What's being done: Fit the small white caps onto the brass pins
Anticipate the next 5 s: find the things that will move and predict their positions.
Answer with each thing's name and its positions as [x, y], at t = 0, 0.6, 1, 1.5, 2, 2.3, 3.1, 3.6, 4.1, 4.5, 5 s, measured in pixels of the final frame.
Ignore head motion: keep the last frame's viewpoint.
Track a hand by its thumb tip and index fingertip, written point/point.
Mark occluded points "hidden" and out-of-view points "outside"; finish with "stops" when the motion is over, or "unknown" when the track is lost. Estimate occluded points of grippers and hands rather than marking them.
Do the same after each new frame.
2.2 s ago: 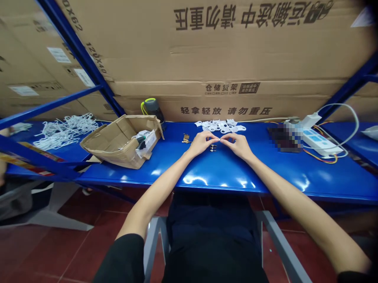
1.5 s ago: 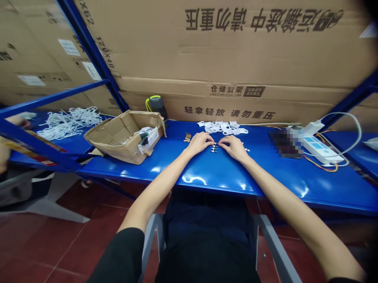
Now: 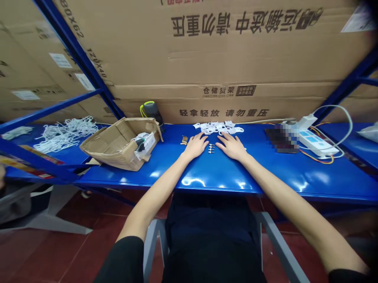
bunch of white-capped brass pins: [211, 149] [211, 149] [211, 149] [211, 149] [199, 158] [179, 161] [175, 158] [171, 156] stops
brass pin: hidden hidden hidden hidden hidden hidden [189, 145] [206, 145] [212, 142] stops
left hand: [208, 141]/[208, 137] [208, 142]/[208, 137] [208, 142]/[208, 137] [204, 137]/[206, 136] [185, 123]/[189, 122] [174, 124]/[177, 125] [191, 145]/[190, 145] [206, 146]/[204, 148] [209, 142]/[210, 143] stops
right hand: [216, 143]/[217, 137] [217, 143]/[217, 137] [217, 143]/[217, 137] [210, 151]/[208, 138] [196, 164]/[193, 150] [174, 166]/[174, 152] [209, 153]/[199, 144] [239, 137]/[232, 135] [238, 140]/[233, 140] [234, 145]/[232, 144] [232, 145]/[232, 146]

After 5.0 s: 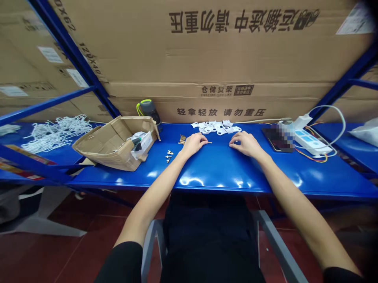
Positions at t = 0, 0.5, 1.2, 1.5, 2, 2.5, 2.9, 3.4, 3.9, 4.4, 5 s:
brass pin: [209, 142] [215, 141] [217, 144] [217, 143] [217, 141] stops
small white cap: [230, 145] [219, 142] [219, 144] [218, 142] stops
left hand: [208, 141]/[208, 143] [214, 141]/[214, 141] [217, 145]/[217, 144] [216, 143]/[216, 144] [217, 140]/[217, 140] stops
right hand: [230, 145]/[230, 146] [219, 143]/[218, 140] [220, 145]/[217, 145] [220, 143]/[218, 143] stops

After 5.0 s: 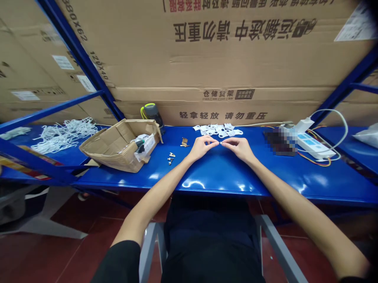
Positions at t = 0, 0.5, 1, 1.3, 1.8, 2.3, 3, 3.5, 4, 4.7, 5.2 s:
brass pin: [219, 142] [219, 143] [217, 151] [216, 158] stops
small white cap: [220, 142] [220, 143] [217, 151] [214, 158] stops
brass pin: hidden hidden hidden hidden [183, 145] [189, 146] [208, 145] [211, 146] [213, 146] [216, 146] [219, 145]
small white cap: hidden hidden hidden hidden hidden hidden hidden hidden [233, 148] [230, 147] [222, 145]
left hand: [219, 143]/[219, 144] [220, 145]/[219, 145] [217, 152]/[217, 152] [210, 147]/[213, 148] [199, 145]/[201, 142] [201, 147]/[204, 144] [203, 145]/[209, 141] [207, 144]/[209, 145] [210, 145]/[210, 146] [213, 146]/[213, 147] [217, 145]/[217, 146]
right hand: [222, 144]/[221, 144] [221, 145]/[220, 145] [219, 150]/[219, 152] [216, 158]/[216, 159] [215, 160]/[215, 161] [215, 159]/[215, 160] [229, 145]/[224, 146] [236, 145]/[234, 144] [235, 147]/[233, 147] [231, 145]/[230, 147] [222, 146]/[221, 145]

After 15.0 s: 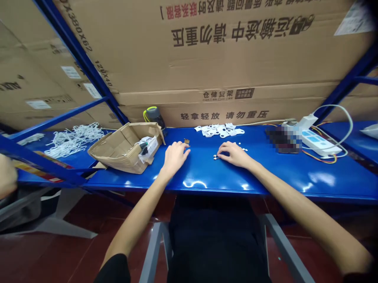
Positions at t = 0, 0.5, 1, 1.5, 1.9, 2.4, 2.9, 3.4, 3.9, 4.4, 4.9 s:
brass pin: hidden [190, 146] [215, 147] [215, 147] [215, 146] [215, 144] [212, 141] [215, 143] stops
small white cap: hidden hidden hidden [234, 148] [227, 149] [219, 143] [220, 140] [218, 143] stops
left hand: [189, 149]/[189, 147] [187, 147]/[189, 148] [211, 145]/[214, 144] [214, 146]/[214, 147] [214, 146]/[214, 147] [214, 143]/[215, 144] [214, 140]/[212, 141] [217, 142]/[215, 143] stops
right hand: [218, 155]/[218, 157] [227, 145]/[223, 145] [239, 143]/[235, 144] [235, 148]/[234, 149] [228, 150]/[227, 150] [220, 144]/[217, 141] [220, 142]/[218, 140] [219, 143]/[217, 143] stops

